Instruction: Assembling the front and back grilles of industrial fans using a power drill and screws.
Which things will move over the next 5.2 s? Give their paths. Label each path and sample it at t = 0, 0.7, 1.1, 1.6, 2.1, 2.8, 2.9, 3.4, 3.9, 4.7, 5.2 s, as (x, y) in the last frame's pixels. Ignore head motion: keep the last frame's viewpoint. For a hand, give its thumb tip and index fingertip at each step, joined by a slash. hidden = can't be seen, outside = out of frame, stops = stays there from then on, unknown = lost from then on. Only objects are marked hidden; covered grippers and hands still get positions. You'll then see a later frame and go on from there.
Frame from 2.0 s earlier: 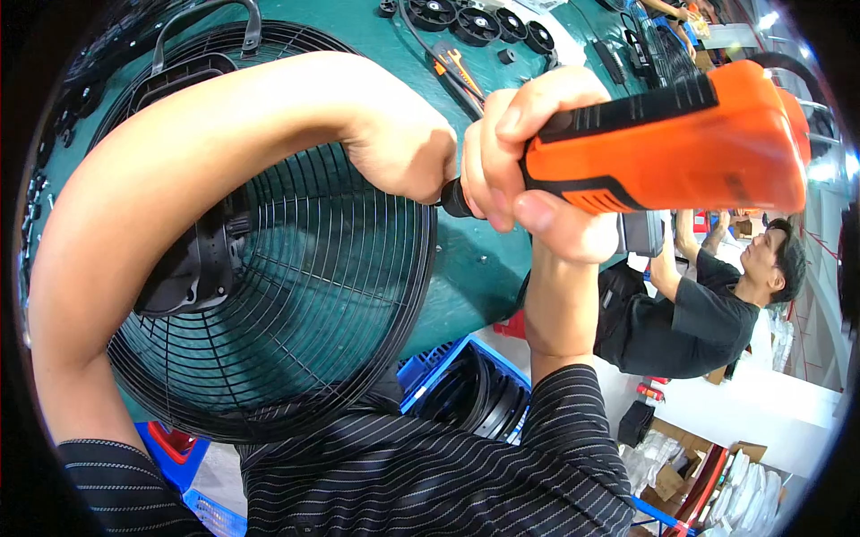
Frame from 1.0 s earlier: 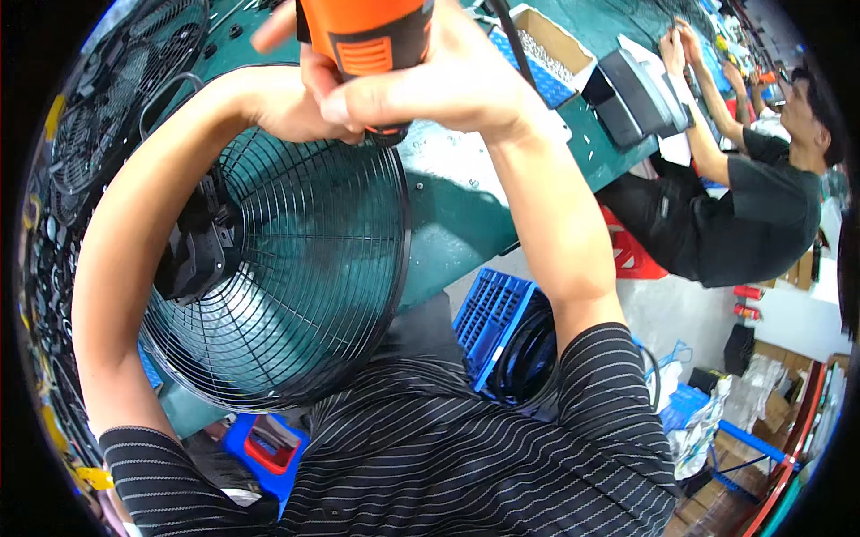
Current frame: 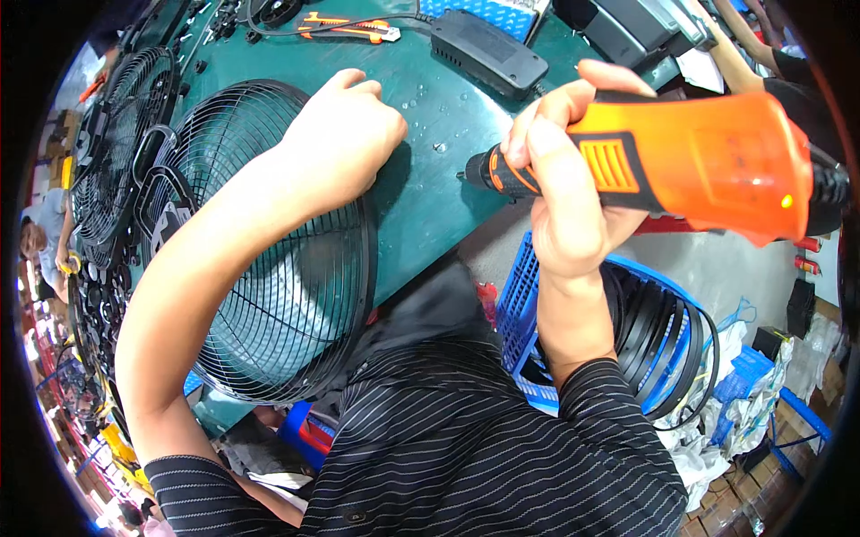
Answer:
orange and black electric screwdriver: (652, 161) (640, 278) (631, 358) (570, 425) (500, 464) (510, 453) (501, 447) (401, 374) (298, 345) (236, 404) (246, 397)
black round fan grille with motor housing: (255, 242) (255, 242) (255, 242) (255, 242) (255, 242) (255, 242) (255, 242) (255, 242) (255, 242) (280, 272) (281, 276)
small silver screw: hidden (361, 270) (388, 330) (405, 361) (424, 351) (425, 331) (381, 331) (342, 311) (326, 316) hidden hidden
left hand: (372, 153)/(373, 144) (347, 277)/(363, 257) (377, 333)/(394, 325) (396, 363)/(413, 357) (411, 349)/(429, 345) (412, 335)/(435, 333) (410, 324)/(432, 319) (381, 314)/(398, 285) (380, 317)/(399, 287) (319, 390)/(265, 357) (317, 394)/(272, 362)
right hand: (544, 124)/(584, 58) (797, 314)/(798, 168) (759, 426)/(813, 275) (631, 498)/(719, 373) (514, 533)/(583, 525) (512, 522)/(605, 504) (504, 515)/(601, 493) (421, 433)/(366, 360) (306, 385)/(203, 261) (292, 423)/(174, 379) (296, 423)/(189, 394)

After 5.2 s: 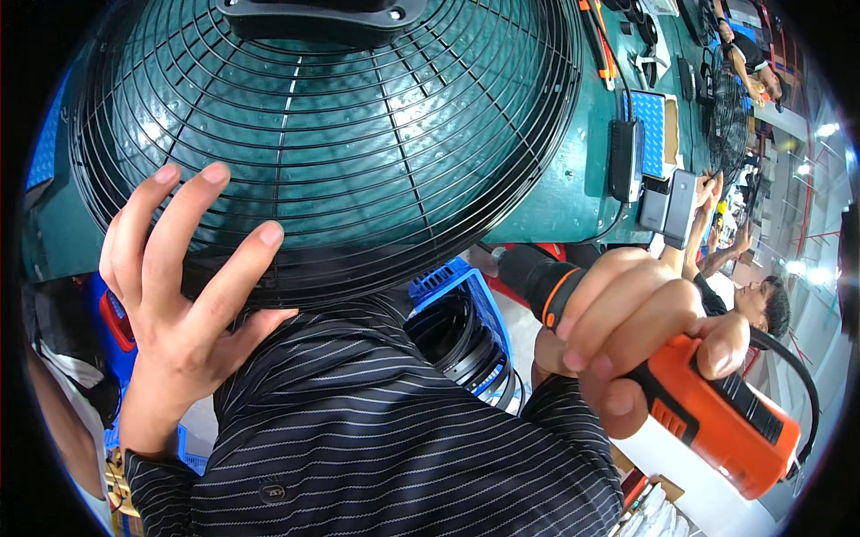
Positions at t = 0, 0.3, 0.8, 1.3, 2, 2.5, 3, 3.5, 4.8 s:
orange and black electric screwdriver: (656, 360) (656, 353) (669, 341) (692, 393) (677, 382) (624, 372) (623, 351) (619, 336) (678, 401)
black round fan grille with motor housing: (322, 105) (326, 106) (323, 107) (323, 74) (323, 60) (356, 36) (349, 18) (324, 18) (333, 24)
left hand: (282, 309)/(261, 226) (284, 314)/(261, 229) (285, 316)/(261, 232) (281, 309)/(258, 224) (265, 313)/(259, 217) (470, 284)/(489, 248) (463, 243)/(468, 221) (440, 270)/(479, 246) unknown
right hand: (602, 393)/(727, 355) (605, 392)/(723, 343) (639, 427)/(755, 301) (700, 430)/(704, 361) (694, 445)/(717, 351) (634, 430)/(658, 346) (627, 394)/(623, 308) (647, 380)/(637, 294) (684, 422)/(709, 345)

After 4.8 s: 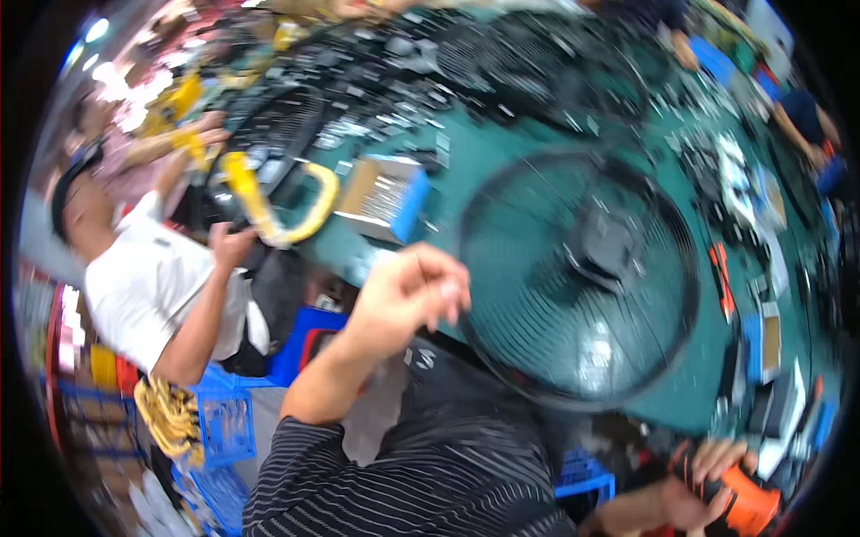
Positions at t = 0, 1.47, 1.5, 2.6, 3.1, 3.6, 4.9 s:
orange and black electric screwdriver: (726, 490) outside outside outside outside outside (707, 415)
small silver screw: hidden hidden hidden (628, 454) (634, 451) hidden (636, 390)
left hand: (451, 288)/(456, 284) (558, 433)/(547, 437) (560, 434)/(549, 439) (593, 416)/(599, 426) (597, 415)/(603, 426) (620, 437)/(633, 437) (591, 433)/(626, 411)
right hand: (729, 503)/(749, 447) outside outside outside outside outside (718, 449)/(738, 387)

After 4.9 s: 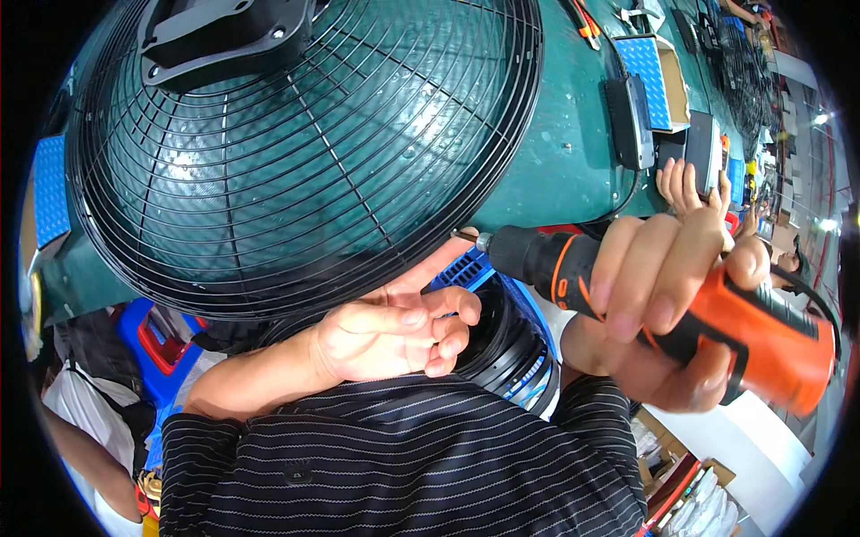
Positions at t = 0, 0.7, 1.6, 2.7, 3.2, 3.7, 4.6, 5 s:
orange and black electric screwdriver: (672, 309) (700, 389) (668, 262) (582, 287) (504, 291) (504, 324) (502, 315) (522, 309)
black round fan grille with motor housing: (298, 121) (298, 121) (305, 39) (303, 29) stops
left hand: (415, 315)/(465, 234) (445, 354)/(474, 294) (256, 315)/(191, 235) unknown
right hand: (705, 406)/(758, 256) (599, 461)/(642, 400) (672, 255)/(672, 220) (520, 249)/(609, 192) (440, 295)/(592, 199) (446, 301)/(600, 209) (444, 300)/(593, 220) (448, 308)/(596, 208)

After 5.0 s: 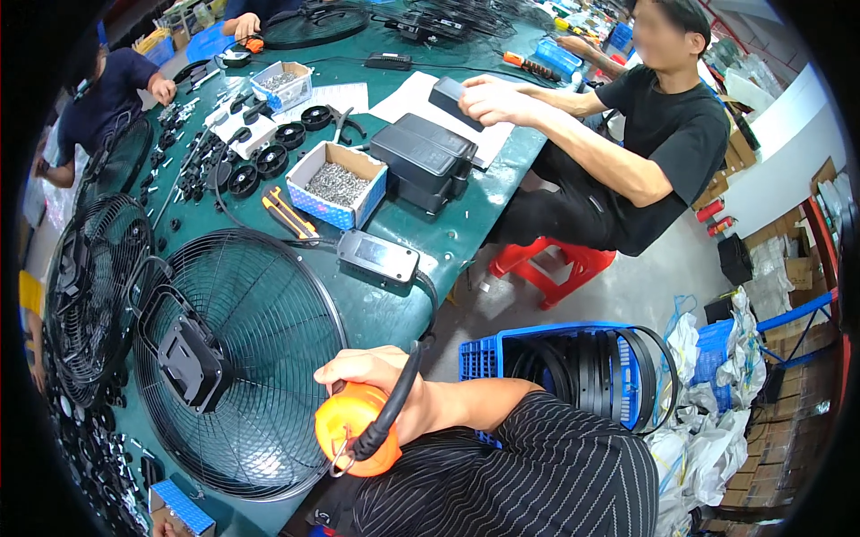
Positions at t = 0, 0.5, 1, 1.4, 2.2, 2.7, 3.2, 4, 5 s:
orange and black electric screwdriver: (357, 423) (452, 356) (459, 479) (425, 507) (381, 505) (369, 478) (306, 496) (250, 495) (274, 530)
black round fan grille with motor housing: (235, 362) (235, 362) (235, 362) (235, 362) (235, 362) (235, 362) (235, 362) (272, 397) (272, 398)
small silver screw: hidden hidden hidden (370, 477) (356, 482) (369, 485) (291, 490) hidden hidden
left hand: (167, 527)/(162, 520) outside/(312, 536) (358, 477)/(375, 482) (357, 474)/(374, 477) (342, 473)/(363, 485) (371, 493)/(370, 483) (328, 475)/(287, 487) (314, 482)/(279, 474) (303, 484)/(281, 477)
right hand: (342, 442)/(323, 377) (383, 406)/(378, 341) (491, 507)/(474, 453) outside/(438, 501) outside/(367, 497) (379, 509)/(331, 446) outside/(264, 494) (263, 527)/(203, 482) outside/(243, 535)

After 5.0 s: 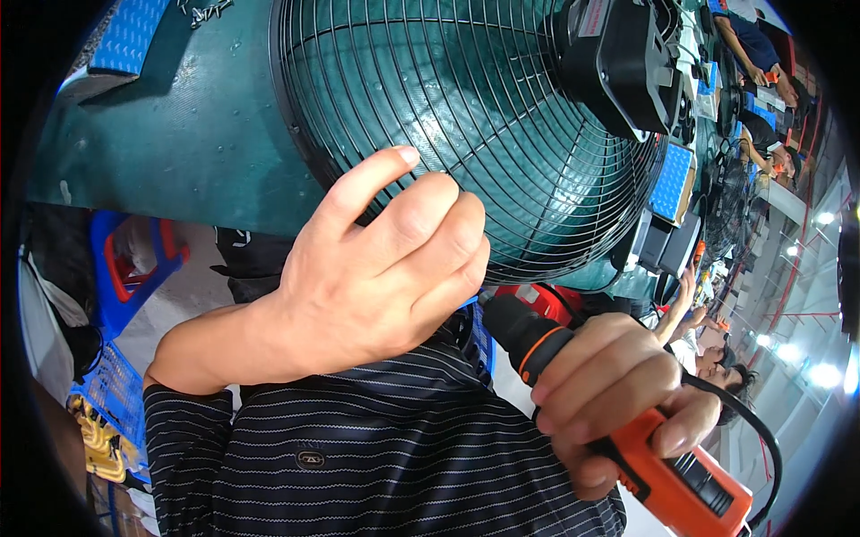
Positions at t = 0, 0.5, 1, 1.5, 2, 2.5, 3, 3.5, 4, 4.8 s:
orange and black electric screwdriver: (611, 419) (677, 394) (584, 304) (642, 239) (648, 322) (632, 329) (626, 331) (620, 327) (616, 320) (667, 411)
black round fan grille with motor housing: (477, 121) (488, 100) (491, 66) (535, 70) (529, 64) stops
left hand: (449, 267)/(470, 238) (418, 281)/(474, 231) (304, 211)/(342, 106) (488, 273)/(525, 219) unknown
right hand: (571, 475)/(678, 438) (678, 456)/(724, 444) (565, 300)/(563, 279) (650, 230)/(638, 214) (641, 321)/(667, 315) (624, 319)/(647, 311) (614, 313)/(628, 302) (619, 309)/(634, 296) (604, 313)/(618, 294) (681, 442)/(709, 404)

